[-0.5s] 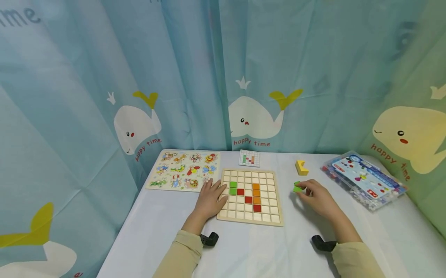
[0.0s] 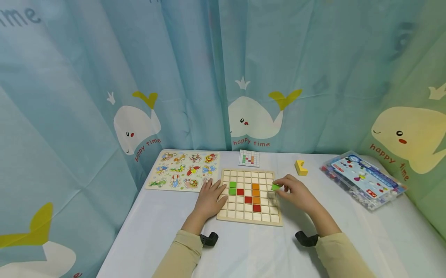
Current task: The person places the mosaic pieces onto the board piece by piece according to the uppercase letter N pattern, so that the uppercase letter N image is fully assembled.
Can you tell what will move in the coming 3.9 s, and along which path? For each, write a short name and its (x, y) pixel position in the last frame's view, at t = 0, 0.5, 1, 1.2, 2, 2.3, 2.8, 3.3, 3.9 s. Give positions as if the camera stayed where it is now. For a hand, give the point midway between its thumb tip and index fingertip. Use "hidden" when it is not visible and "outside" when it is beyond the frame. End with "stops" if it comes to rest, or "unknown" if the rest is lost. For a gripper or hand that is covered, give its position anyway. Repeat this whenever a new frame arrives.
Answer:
green square mosaic tile: (275, 187) (256, 188) (243, 192) (238, 193) (233, 197) stops
right hand: (283, 188) (264, 189) (250, 193) (246, 194) (240, 198) (239, 199) (239, 199) (239, 199) (249, 193)

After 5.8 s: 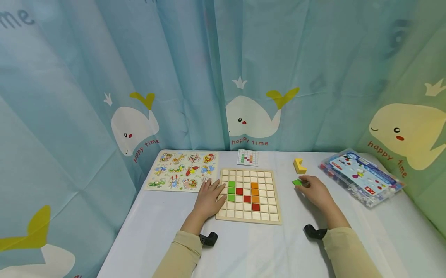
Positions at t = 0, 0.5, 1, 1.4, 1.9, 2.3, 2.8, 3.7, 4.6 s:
green square mosaic tile: (297, 182) (297, 182) (297, 182) (297, 183) (294, 182) (287, 181) (277, 182) (246, 194) hidden
right hand: (306, 183) (305, 183) (306, 183) (305, 184) (302, 182) (295, 180) (284, 182) (253, 195) unknown

